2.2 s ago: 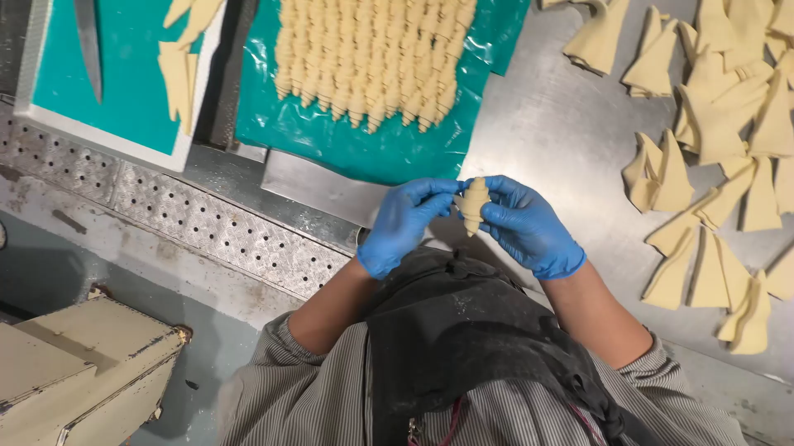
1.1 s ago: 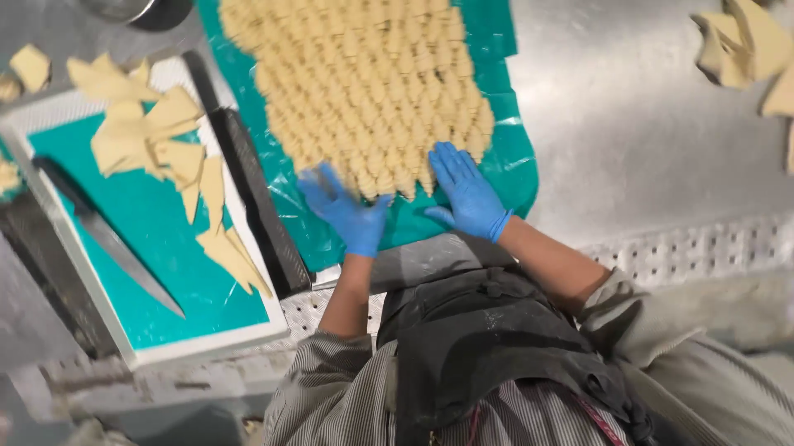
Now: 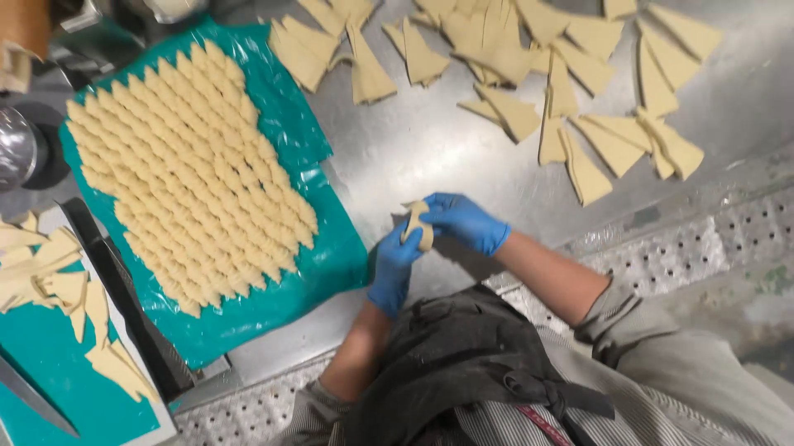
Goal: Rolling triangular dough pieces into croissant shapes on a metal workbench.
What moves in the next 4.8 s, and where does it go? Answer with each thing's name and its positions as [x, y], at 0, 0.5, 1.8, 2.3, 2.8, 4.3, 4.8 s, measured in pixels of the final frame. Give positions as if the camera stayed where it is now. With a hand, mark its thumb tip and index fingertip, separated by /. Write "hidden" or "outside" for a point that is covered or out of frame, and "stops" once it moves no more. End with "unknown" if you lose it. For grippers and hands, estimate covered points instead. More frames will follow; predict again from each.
triangular dough piece: [418, 224] [429, 215] [435, 194] [423, 189] [423, 206] [441, 232] [448, 236]
left hand: [417, 230]/[421, 216] [420, 235]/[421, 230] [441, 235]/[440, 218] [437, 246]/[430, 215] [429, 238]/[412, 210] [411, 242]/[418, 228] [413, 249]/[417, 237]
right hand: [424, 213]/[415, 210] [439, 184]/[426, 189] [451, 241]/[444, 218] [441, 247]/[435, 216] [431, 230]/[422, 200] [451, 239]/[433, 222] [459, 237]/[434, 216]

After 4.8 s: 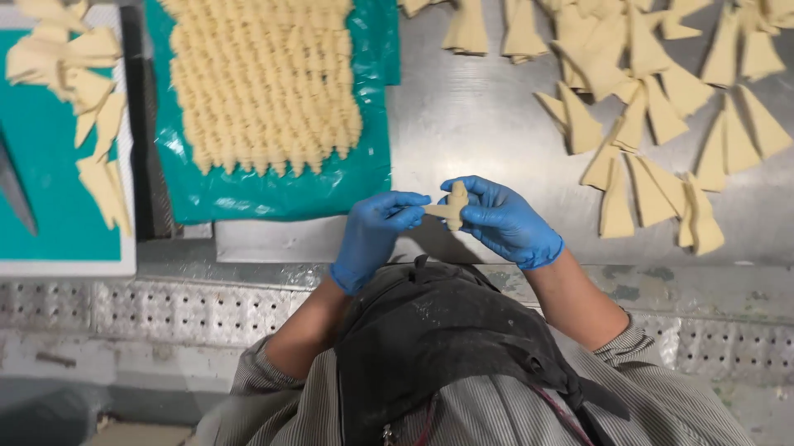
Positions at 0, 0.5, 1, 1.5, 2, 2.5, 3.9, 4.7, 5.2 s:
triangular dough piece: [453, 207] [331, 200] [316, 132] hidden hidden hidden hidden hidden hidden
triangular dough piece: hidden hidden hidden hidden hidden [467, 91] [399, 163] [436, 154] [417, 181]
triangular dough piece: hidden hidden hidden hidden hidden hidden [462, 163] [466, 131] [466, 131]
triangular dough piece: hidden hidden hidden hidden hidden hidden [478, 142] [448, 121] [448, 121]
triangular dough piece: hidden hidden hidden hidden hidden hidden [496, 116] [453, 99] [453, 99]
triangular dough piece: hidden hidden hidden hidden hidden hidden [530, 118] [482, 103] [482, 103]
left hand: [417, 208]/[423, 199] [322, 193]/[318, 182] [202, 110]/[188, 95] [201, 104]/[145, 69] [208, 101]/[152, 75] [307, 148]/[273, 122] [369, 181]/[377, 168] [425, 176]/[417, 144] [405, 186]/[407, 184]
right hand: [463, 210]/[445, 187] [336, 205]/[330, 186] [316, 137]/[325, 119] [267, 153]/[294, 111] [496, 132]/[509, 121] [476, 106]/[479, 103] [468, 153]/[453, 161] [429, 198]/[427, 205] [428, 215]/[413, 222]

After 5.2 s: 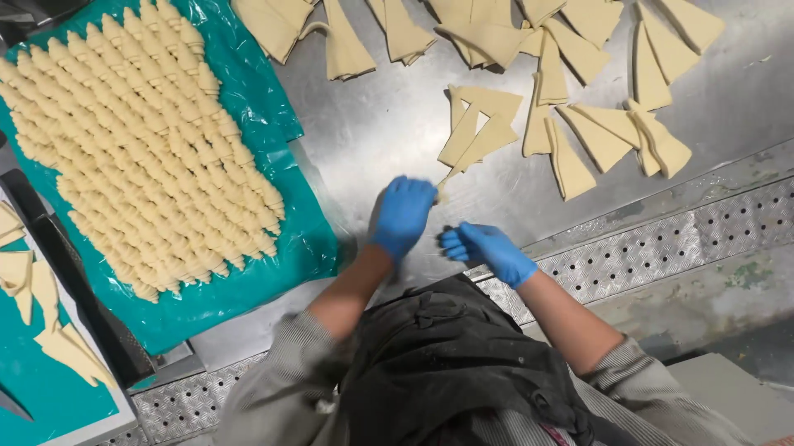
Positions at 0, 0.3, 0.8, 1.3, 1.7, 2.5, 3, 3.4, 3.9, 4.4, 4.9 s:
triangular dough piece: [440, 192] [419, 233] [404, 208] [379, 189] [396, 194] [404, 184] [407, 185] [387, 234] [361, 264] [334, 311] [207, 324]
left hand: [430, 202]/[431, 198] [412, 268]/[421, 254] [418, 268]/[423, 244] [436, 266]/[428, 221] [419, 243]/[410, 215] [418, 238]/[411, 205] [408, 229]/[390, 195] [402, 231]/[382, 209] [358, 252]/[369, 230] [339, 278]/[346, 253] [275, 278]/[281, 260]
right hand: [463, 221]/[446, 231] [417, 183]/[396, 194] [408, 200]/[399, 197] [375, 146]/[366, 153] [411, 188]/[409, 173] [425, 239]/[425, 202] [424, 237]/[411, 210] [409, 223]/[400, 205] [414, 221]/[391, 201] [393, 265]/[362, 235] [315, 275]/[303, 246]

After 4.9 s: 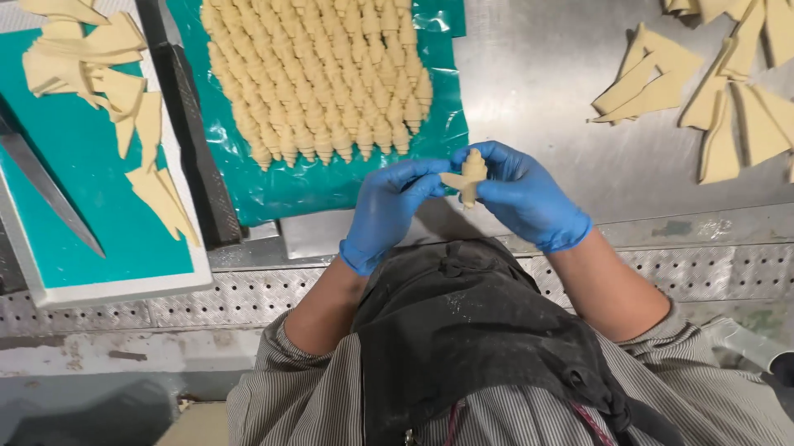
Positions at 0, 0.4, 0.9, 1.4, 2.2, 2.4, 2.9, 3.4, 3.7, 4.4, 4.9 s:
triangular dough piece: [469, 178] [361, 221] [417, 129] [411, 127] [401, 124] stops
triangular dough piece: [648, 99] [648, 99] [648, 99] [648, 99] [648, 99] [648, 99] [648, 99] [648, 99] [586, 100] [495, 154] [498, 164]
green plastic sheet: [323, 77] [323, 77] [323, 77] [323, 77] [333, 98] [326, 101] [293, 120] stops
left hand: [436, 182]/[445, 166] [375, 214]/[382, 204] [294, 131]/[226, 106] [332, 169]/[289, 130] [290, 198]/[295, 170] [279, 177]/[286, 162] [321, 171]/[293, 145] [306, 217]/[263, 195] [334, 219]/[297, 197] [496, 161]/[506, 149] [460, 196]/[451, 182]
right hand: [477, 188]/[465, 158] [392, 242]/[386, 216] [439, 144]/[446, 124] [388, 143]/[412, 98] [386, 181]/[369, 166] [379, 161]/[371, 153] [382, 216]/[365, 177] [592, 108]/[602, 92] [605, 100]/[622, 73] [521, 176]/[510, 179] [500, 146]/[483, 143]

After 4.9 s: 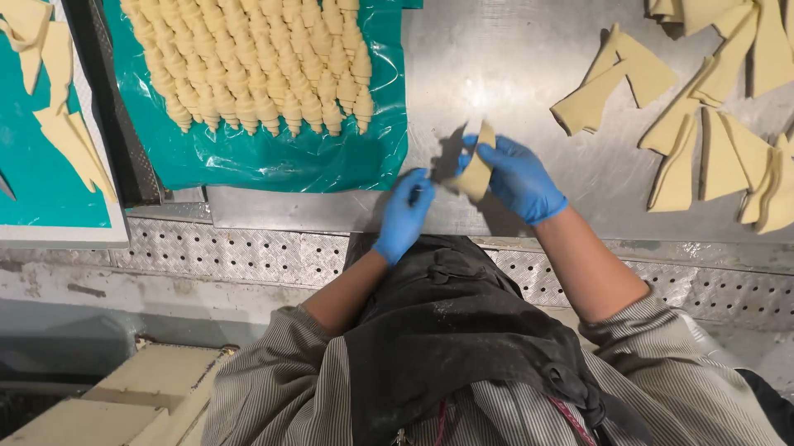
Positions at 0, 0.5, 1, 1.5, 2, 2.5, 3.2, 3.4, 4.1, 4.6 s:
triangular dough piece: [476, 167] [430, 151] [445, 161] [454, 157] [451, 139] [440, 137] [459, 248] [469, 270] [441, 275] [372, 297]
left hand: [435, 194]/[429, 178] [453, 239]/[461, 194] [435, 219]/[436, 200] [431, 230]/[446, 202] [439, 205]/[447, 174] [413, 202]/[405, 169] [435, 214]/[445, 198] [430, 224]/[441, 207] [417, 216]/[427, 203] [402, 226]/[406, 214]
right hand: [481, 148]/[465, 142] [443, 116]/[432, 116] [450, 204]/[452, 185] [447, 241]/[450, 207] [445, 212]/[453, 178] [442, 167]/[437, 140] [490, 210]/[471, 178] [487, 229]/[468, 199] [473, 228]/[455, 190] [435, 238]/[415, 210]

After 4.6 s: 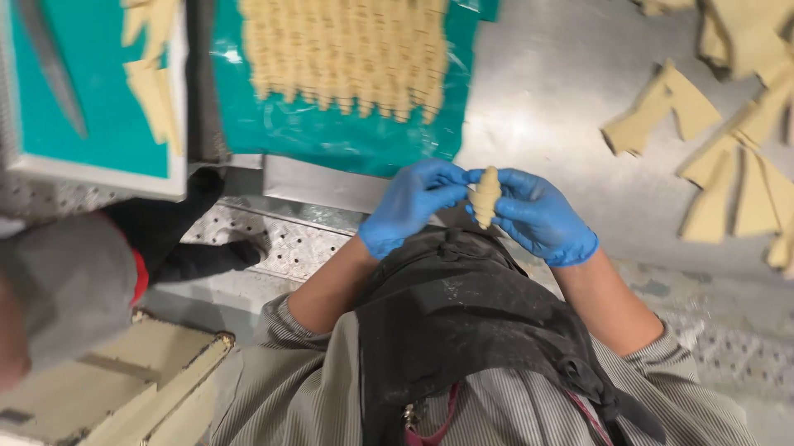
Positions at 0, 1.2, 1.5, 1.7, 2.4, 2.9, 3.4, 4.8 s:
triangular dough piece: [486, 196] [145, 69] [197, 61] [235, 55] [396, 30] stops
triangular dough piece: [636, 120] [636, 120] [636, 120] [636, 120] [567, 90] [538, 142] [530, 142] [507, 112]
left hand: [461, 190]/[466, 181] [243, 112]/[196, 86] [246, 158]/[185, 130] [236, 167]/[166, 163] [400, 151]/[374, 113] [500, 181]/[504, 173] [512, 166]/[520, 156] [467, 183]/[473, 170]
right hand: [495, 203]/[474, 178] [384, 194]/[384, 180] [439, 190]/[441, 177] [531, 124]/[543, 118] [563, 113]/[571, 104] [553, 128]/[546, 118] [550, 134]/[522, 164] [493, 163]/[496, 145]

